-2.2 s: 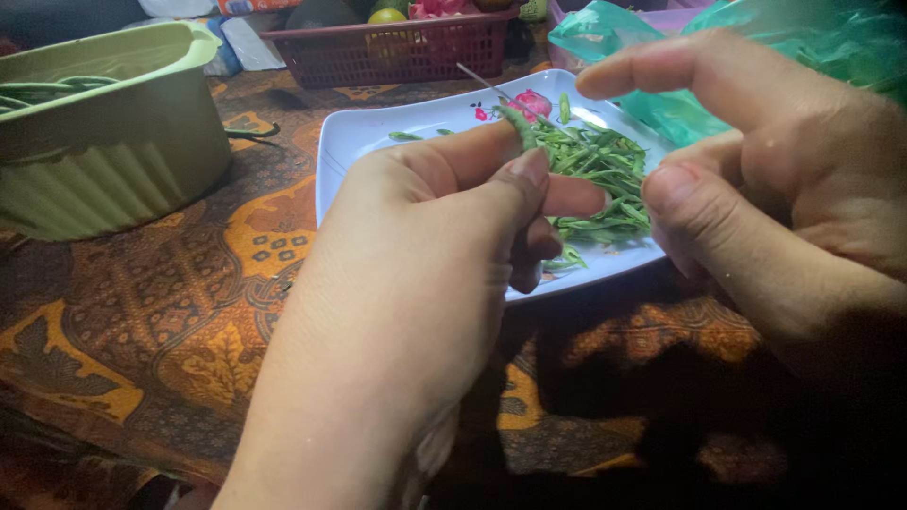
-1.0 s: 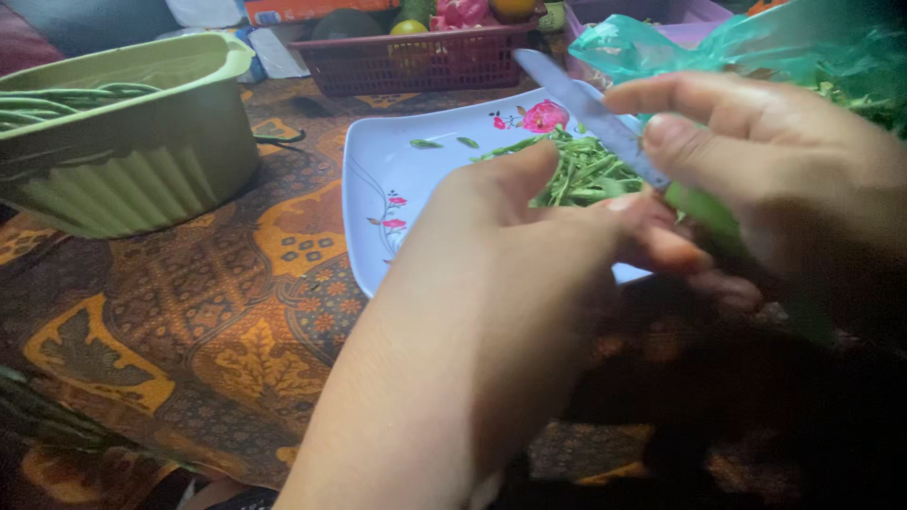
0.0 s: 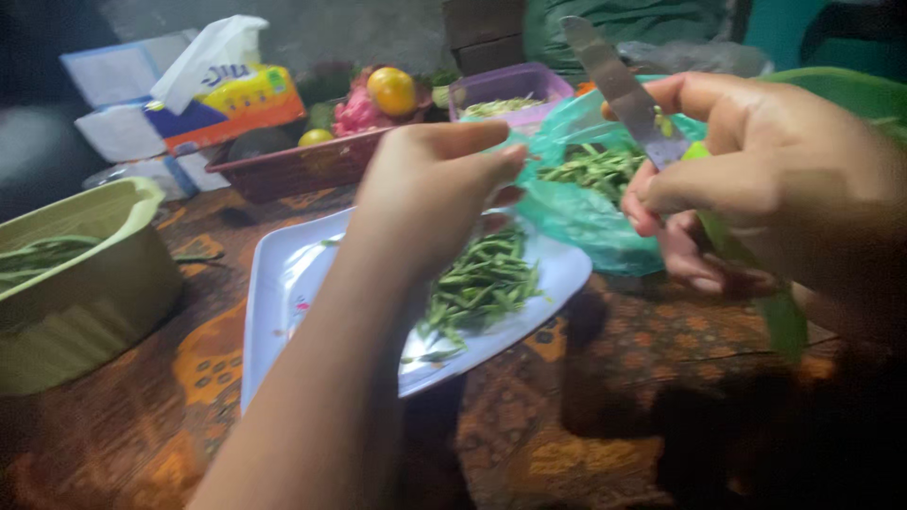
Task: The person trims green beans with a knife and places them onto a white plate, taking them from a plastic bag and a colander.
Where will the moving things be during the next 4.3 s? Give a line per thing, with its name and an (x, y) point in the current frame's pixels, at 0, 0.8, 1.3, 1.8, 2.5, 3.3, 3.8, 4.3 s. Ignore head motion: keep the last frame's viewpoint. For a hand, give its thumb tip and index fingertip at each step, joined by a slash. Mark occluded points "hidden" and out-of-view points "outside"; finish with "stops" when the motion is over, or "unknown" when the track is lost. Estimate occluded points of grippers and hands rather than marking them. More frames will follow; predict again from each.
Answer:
green-handled knife: (683, 170) (425, 257) (235, 262) (368, 241) (707, 120) (623, 140) (544, 161) (590, 133)
long green bean: hidden (144, 313) (189, 289) (259, 251) (482, 207) (328, 438) (472, 190) (507, 182)
left hand: (514, 154)/(503, 135) (116, 254)/(119, 242) outside (252, 254)/(182, 142) (40, 90)/(29, 82) (433, 195)/(455, 195) (452, 225)/(458, 246) (483, 217)/(500, 194)
right hand: (642, 209)/(627, 142) (370, 254)/(381, 243) (102, 184)/(149, 250) (318, 227)/(323, 228) (652, 113)/(618, 107) (583, 79)/(550, 125) (535, 150)/(487, 144) (590, 85)/(594, 161)

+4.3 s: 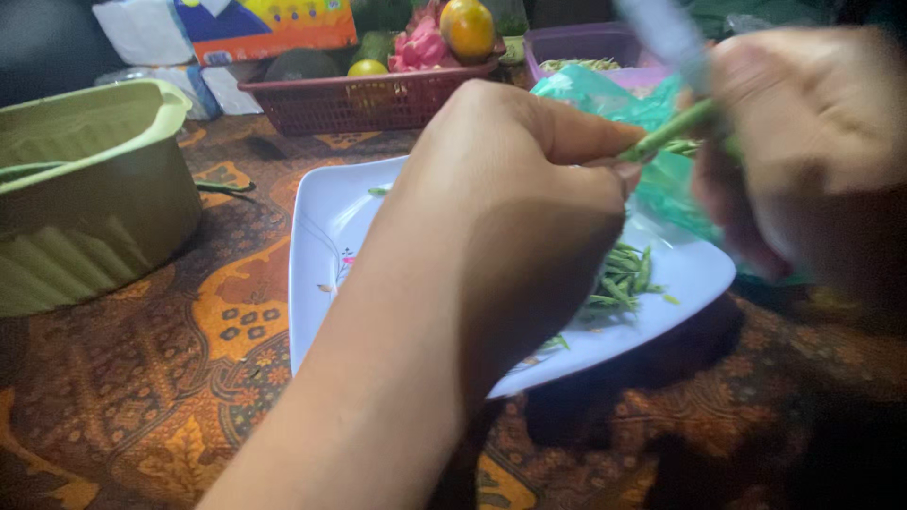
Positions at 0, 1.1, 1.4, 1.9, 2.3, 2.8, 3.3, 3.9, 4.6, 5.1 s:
green-handled knife: (716, 113) (573, 205) (576, 207) (620, 181) (623, 189) (572, 211) (602, 213) (579, 218) (571, 226) (609, 177)
long green bean: (645, 149) (475, 380) (534, 185) (593, 214) (497, 396) (543, 197) (565, 226) (499, 390) (534, 368) (567, 247)
left hand: (617, 182)/(623, 163) (529, 193)/(533, 236) (538, 214)/(557, 276) (578, 223)/(617, 282) (543, 220)/(575, 245) (545, 224)/(582, 270) (547, 239)/(589, 279) (519, 248)/(557, 215) (568, 258)/(602, 244) (549, 272)/(582, 273)
right hand: (737, 58)/(707, 147) (612, 204)/(559, 152) (606, 204)/(560, 144) (639, 162)/(608, 215) (642, 170)/(598, 159) (601, 205)/(566, 177) (613, 189)/(564, 197) (612, 206)/(567, 170) (591, 212)/(577, 201) (634, 152)/(630, 175)

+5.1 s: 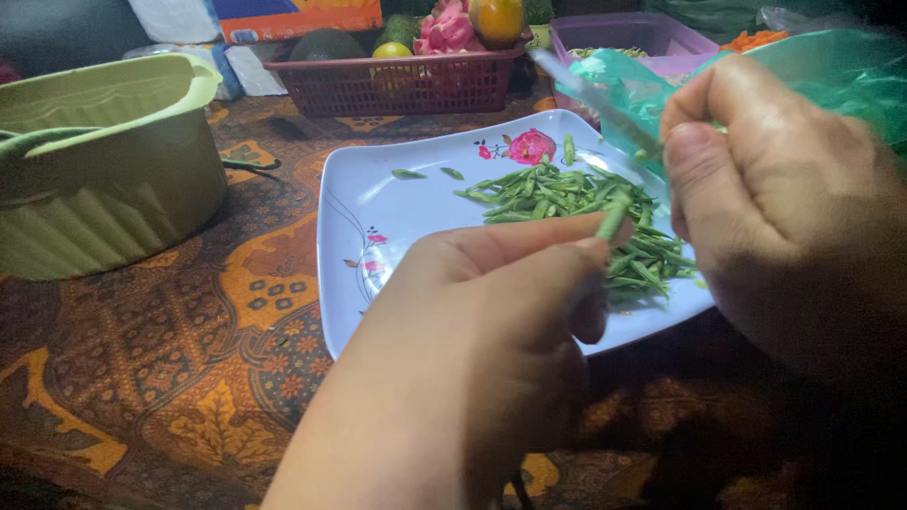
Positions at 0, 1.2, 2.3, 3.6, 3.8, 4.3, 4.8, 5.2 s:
green-handled knife: (655, 153) (611, 175) (607, 212) (600, 215) (606, 197) (606, 176) (595, 205) (620, 214)
long green bean: (609, 227) (605, 193) (540, 374) (503, 376) (540, 399) (574, 460) (531, 361) (551, 356)
left hand: (591, 251)/(622, 256) (607, 220)/(652, 222) (575, 208)/(577, 217) (531, 214)/(555, 186) (572, 197)/(600, 185) (607, 216)/(655, 225) (534, 205)/(547, 185) (554, 185)/(572, 186)
right hand: (687, 125)/(677, 152) (636, 165)/(622, 162) (627, 213)/(592, 154) (620, 209)/(567, 147) (629, 203)/(591, 135) (632, 170)/(627, 164) (634, 197)/(604, 139) (635, 218)/(586, 132)

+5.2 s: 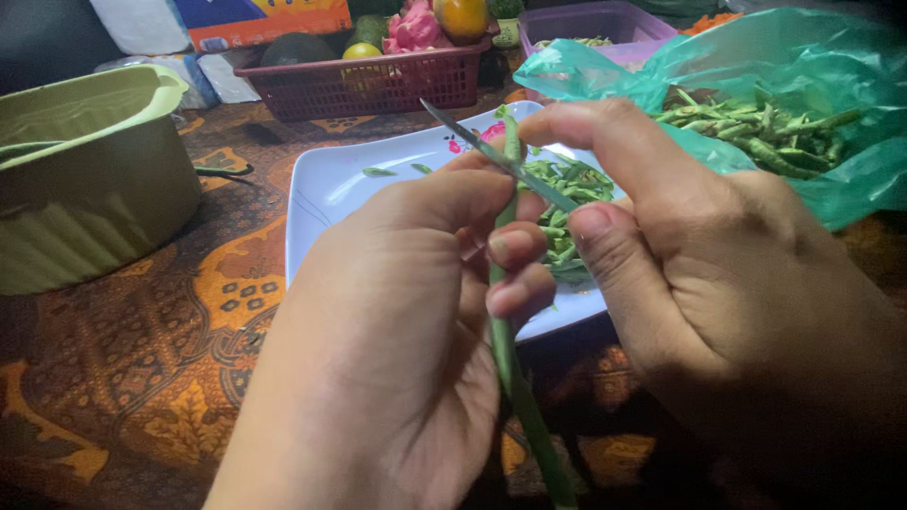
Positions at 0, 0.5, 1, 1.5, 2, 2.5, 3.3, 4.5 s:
green-handled knife: (564, 204) (551, 198) (582, 169) (605, 240) (568, 194) (581, 150) (573, 141) (563, 166)
long green bean: (505, 347) (505, 376) (578, 221) (476, 362) (500, 390) (523, 431) (494, 404) (549, 205)
left hand: (500, 178)/(519, 179) (526, 223)/(546, 222) (558, 248)/(601, 210) (488, 187)/(521, 185) (496, 166)/(504, 196) (539, 199)/(564, 198) (489, 200)/(485, 221) (551, 233)/(589, 258)
right hand: (576, 207)/(527, 124) (579, 199)/(560, 155) (603, 149)/(607, 158) (589, 160)/(517, 217) (591, 204)/(558, 123) (593, 147)/(568, 120) (609, 148)/(589, 122) (576, 145)/(570, 165)

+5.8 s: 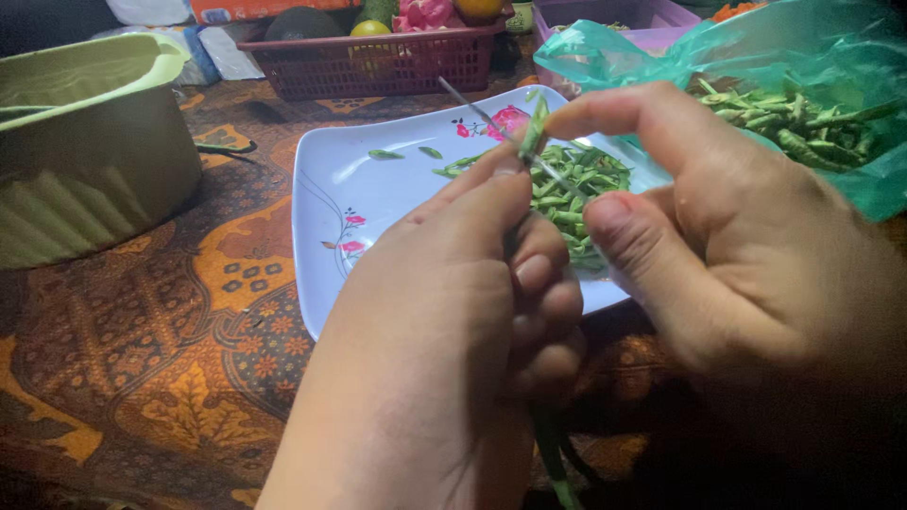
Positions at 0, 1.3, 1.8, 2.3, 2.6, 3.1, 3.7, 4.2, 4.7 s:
green-handled knife: (578, 195) (620, 160) (621, 146) (592, 182) (632, 142) (768, 85) (808, 52) (603, 188) (595, 156)
long green bean: (544, 425) (515, 457) (484, 384) (478, 402) (619, 163) (765, 138) (592, 324) (543, 356) (586, 267)
left hand: (515, 173)/(553, 186) (533, 198)/(579, 148) (488, 185)/(500, 203) (542, 178)/(569, 215) (620, 175)/(613, 214) (720, 137)/(712, 143) (598, 144)/(633, 152) (536, 154)/(582, 152) (580, 183)/(617, 214)
right hand: (601, 208)/(561, 130) (636, 105)/(609, 124) (634, 111)/(585, 114) (618, 177)/(562, 145) (660, 138)/(637, 148) (775, 31)/(742, 105) outside (629, 188)/(570, 110) (620, 158)/(606, 126)

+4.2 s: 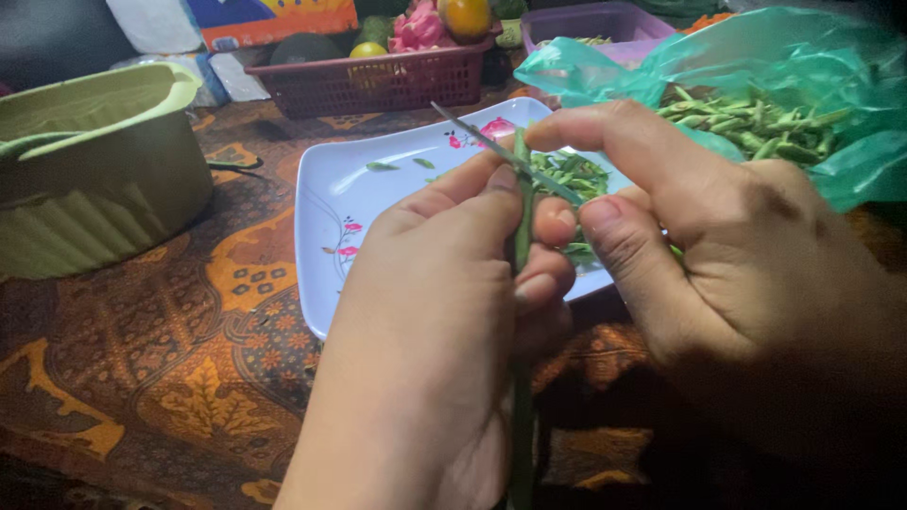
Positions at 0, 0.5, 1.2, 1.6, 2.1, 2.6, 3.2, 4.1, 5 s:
green-handled knife: (571, 198) (569, 168) (655, 126) (554, 205) (571, 167) (553, 189) (582, 167) (548, 188) (600, 186)
long green bean: (522, 354) (560, 271) (510, 415) (500, 366) (532, 416) (528, 426) (572, 205) (529, 417) (522, 355)
left hand: (510, 169)/(553, 166) (552, 194)/(586, 222) (540, 233)/(566, 212) (472, 186)/(502, 176) (545, 192)/(576, 187) (535, 211)/(564, 229) (576, 233)/(628, 249) (523, 194)/(559, 193) (524, 193)/(546, 168)
right hand: (593, 198)/(540, 129) (590, 170)/(579, 141) (655, 74)/(628, 95) (587, 205)/(535, 126) (605, 183)/(567, 129) (581, 193)/(551, 141) (603, 140)/(606, 162) (579, 186)/(531, 128) (623, 164)/(585, 161)

